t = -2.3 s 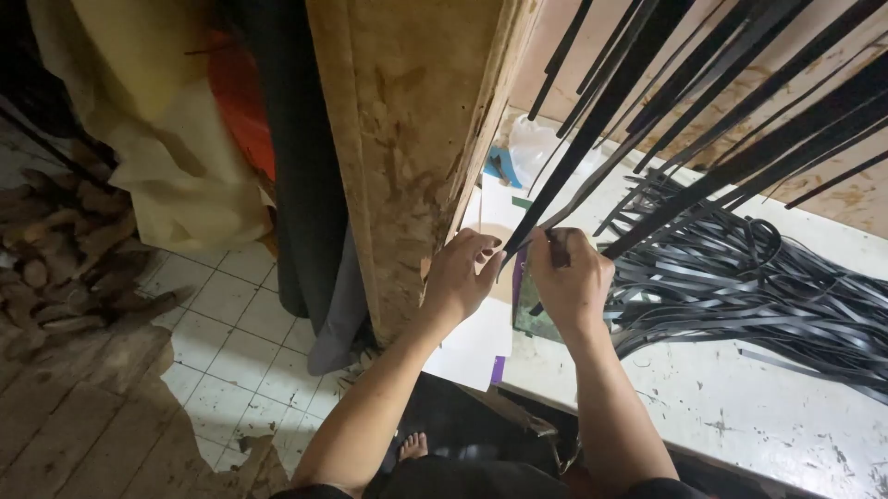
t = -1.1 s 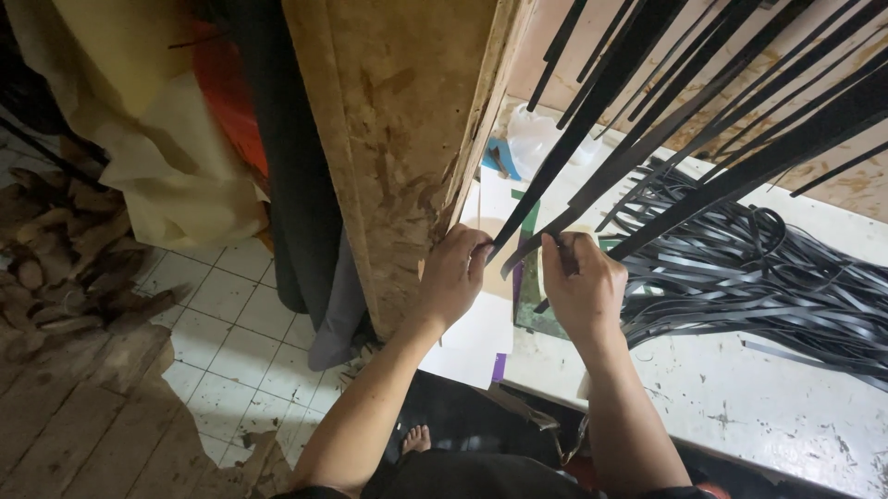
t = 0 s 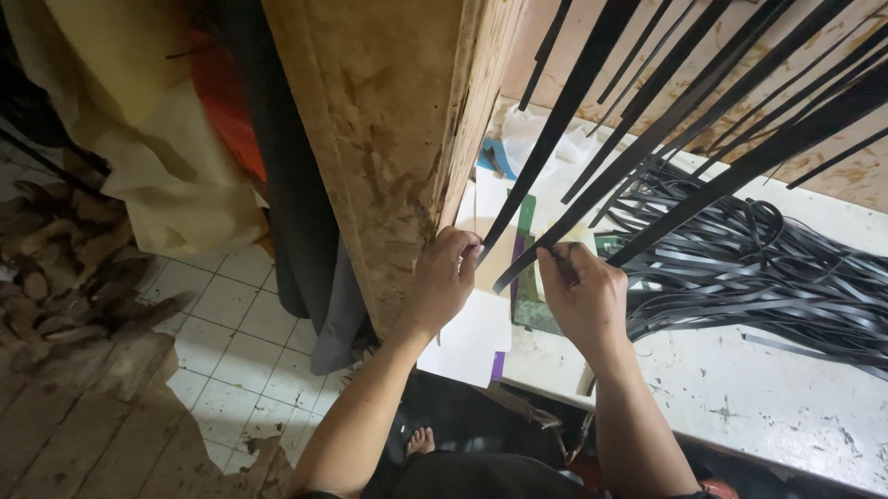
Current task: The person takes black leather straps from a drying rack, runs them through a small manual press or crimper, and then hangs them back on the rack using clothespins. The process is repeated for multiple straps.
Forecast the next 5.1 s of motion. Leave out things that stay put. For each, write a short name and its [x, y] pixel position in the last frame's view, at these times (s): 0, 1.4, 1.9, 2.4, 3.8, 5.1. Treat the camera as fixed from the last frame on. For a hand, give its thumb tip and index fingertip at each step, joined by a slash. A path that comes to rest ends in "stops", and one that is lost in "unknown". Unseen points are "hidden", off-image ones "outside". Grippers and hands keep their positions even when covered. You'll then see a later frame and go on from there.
black leather strap: [561, 118] [554, 142] [554, 142] [554, 142] [554, 142] hidden
black leather strap: [644, 144] [640, 193] [649, 180] [664, 161] [664, 161] hidden
left hand: [480, 248]/[479, 248] [499, 325]/[496, 305] [509, 323]/[497, 305] [508, 323]/[499, 308] [561, 383]/[558, 380] outside
right hand: [545, 255]/[552, 266] [542, 304]/[545, 308] [544, 293]/[553, 305] [549, 296]/[557, 299] [591, 364]/[598, 371] outside

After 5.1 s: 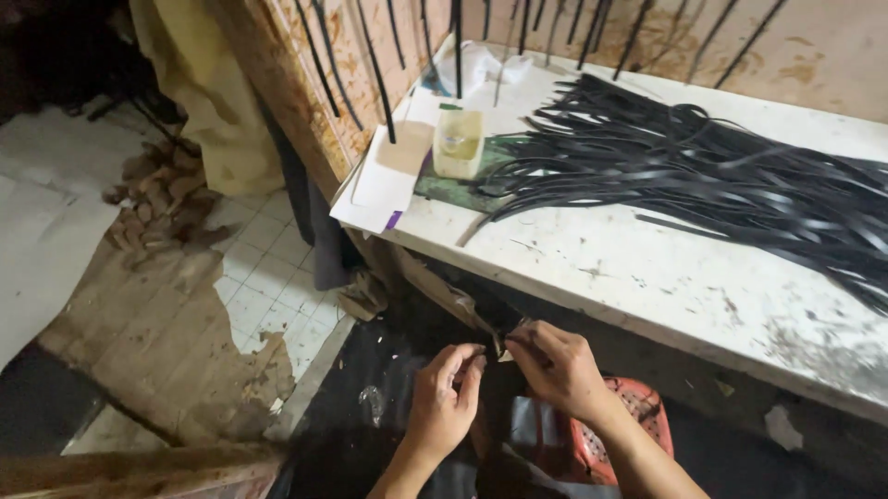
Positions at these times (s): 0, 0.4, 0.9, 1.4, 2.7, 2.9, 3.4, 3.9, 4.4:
left hand: [481, 360]/[485, 354] [624, 439]/[623, 433] outside outside outside outside outside outside outside
right hand: [510, 345]/[517, 349] [667, 417]/[669, 414] outside outside outside outside outside outside outside

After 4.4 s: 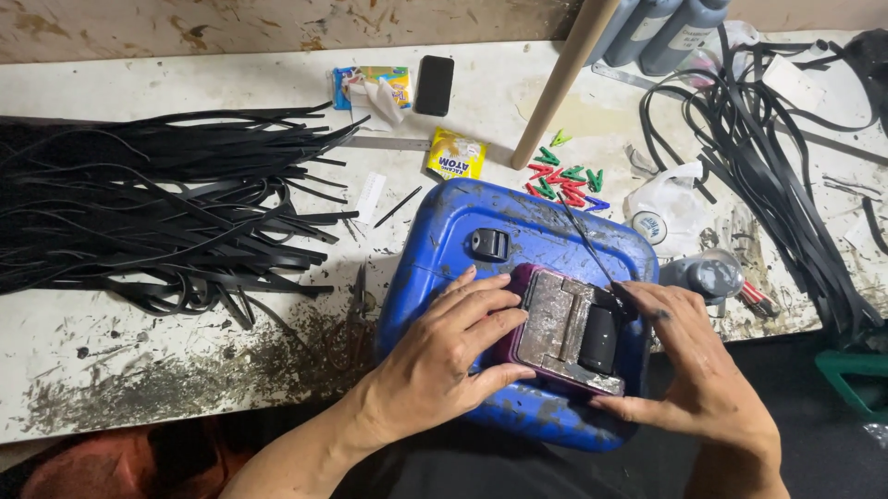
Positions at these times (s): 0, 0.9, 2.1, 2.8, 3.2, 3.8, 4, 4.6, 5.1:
left hand: [532, 377]/[526, 316] [531, 374]/[523, 312] [534, 370]/[528, 311] [537, 366]/[530, 322] [536, 369]/[528, 317] [530, 373]/[521, 313] [529, 371]/[522, 317] [531, 369]/[523, 316] [499, 341]/[492, 335]
right hand: [596, 408]/[620, 294] [596, 408]/[625, 292] [607, 393]/[633, 300] [603, 396]/[626, 304] [607, 401]/[628, 306] [604, 399]/[629, 300] [604, 394]/[624, 299] [603, 396]/[626, 306] [659, 342]/[674, 344]

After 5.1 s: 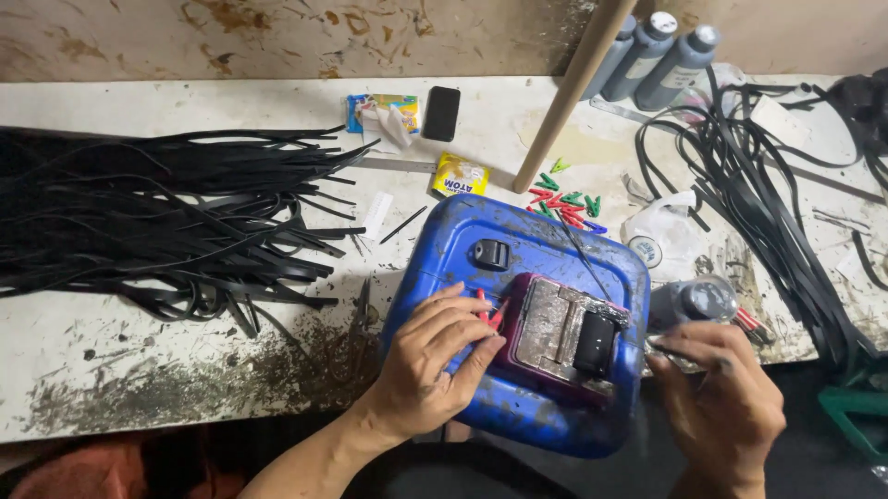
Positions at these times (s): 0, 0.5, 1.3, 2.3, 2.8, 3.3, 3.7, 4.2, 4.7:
black leather strap: hidden hidden [241, 284] [266, 232] [77, 163] [105, 221] [219, 305] [341, 392] [545, 360]
left hand: [501, 341]/[495, 336] [319, 341]/[301, 356] [240, 257]/[236, 244] [200, 264]/[196, 234] outside/[72, 147] [135, 281]/[187, 291] [213, 308]/[230, 340] [332, 443]/[359, 400] [489, 343]/[484, 323]
right hand: [653, 349]/[667, 350] [367, 393]/[396, 417] [257, 290]/[269, 306] [296, 243]/[322, 251] [183, 323]/[185, 320] [198, 333]/[206, 328] [254, 361]/[264, 388] [327, 430]/[341, 431] [603, 409]/[615, 412]

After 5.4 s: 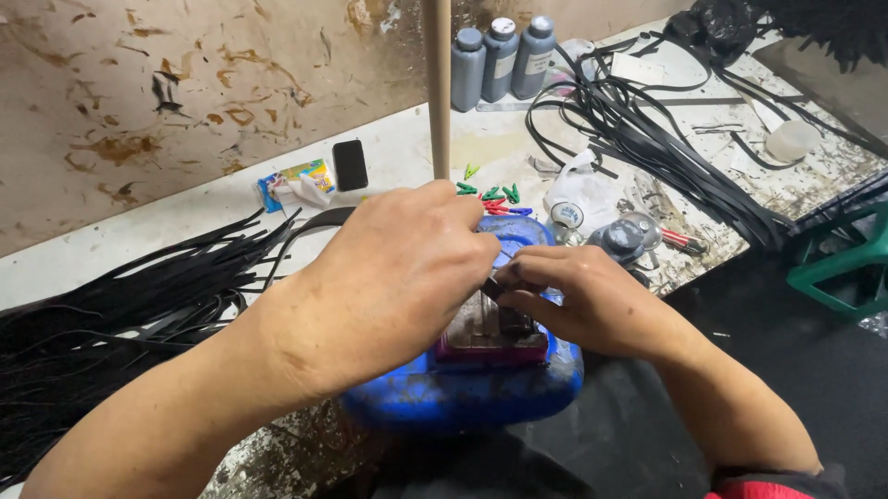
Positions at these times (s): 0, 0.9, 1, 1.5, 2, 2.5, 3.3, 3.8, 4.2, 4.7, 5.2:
black leather strap: [491, 288] [363, 235] [364, 235] [375, 252] [466, 296] [448, 306] [502, 302] [519, 304] [517, 303] [517, 305] [529, 303]
left hand: [443, 266]/[453, 279] [489, 276]/[485, 286] [489, 277]/[490, 285] [502, 283]/[497, 296] [444, 297]/[422, 298] [420, 313]/[413, 310] [475, 310]/[472, 306] [488, 311]/[489, 315] [495, 310]/[494, 314] [493, 319]/[483, 319] [491, 317]/[485, 317]
right hand: [499, 303]/[513, 297] [512, 290]/[519, 296] [518, 291]/[521, 294] [532, 293]/[536, 297] [498, 300]/[508, 298] [491, 301]/[519, 311] [539, 297]/[555, 303] [557, 298]/[565, 304] [536, 295]/[542, 307] [546, 293]/[542, 303] [569, 306]/[573, 304]

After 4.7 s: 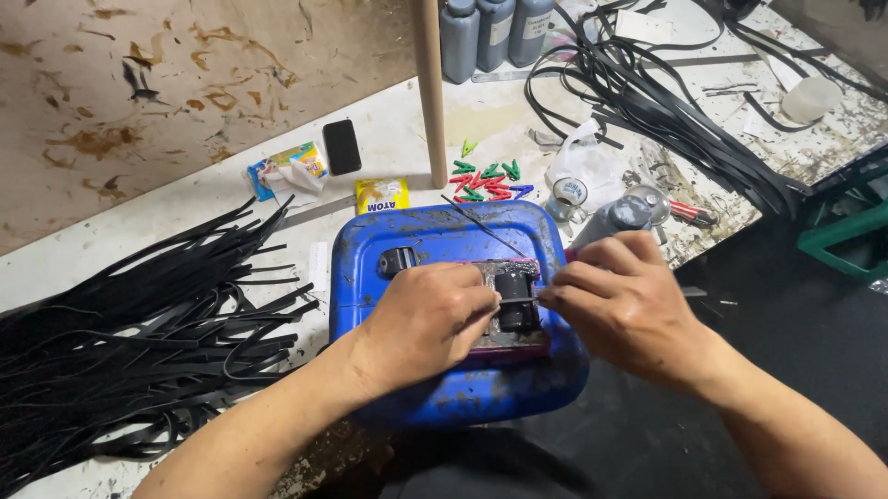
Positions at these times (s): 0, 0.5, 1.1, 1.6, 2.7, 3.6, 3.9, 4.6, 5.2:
black leather strap: [516, 301] [529, 298] [521, 298] [518, 297] [531, 299] [521, 302] [535, 300] [533, 306] [526, 301]
right hand: [547, 288]/[542, 298] [571, 300]/[576, 298] [545, 301]/[544, 292] [537, 294]/[540, 294] [564, 312]/[565, 295] [535, 304]/[539, 300] [570, 306]/[578, 303] [565, 314]/[574, 307] [546, 310]/[551, 295]

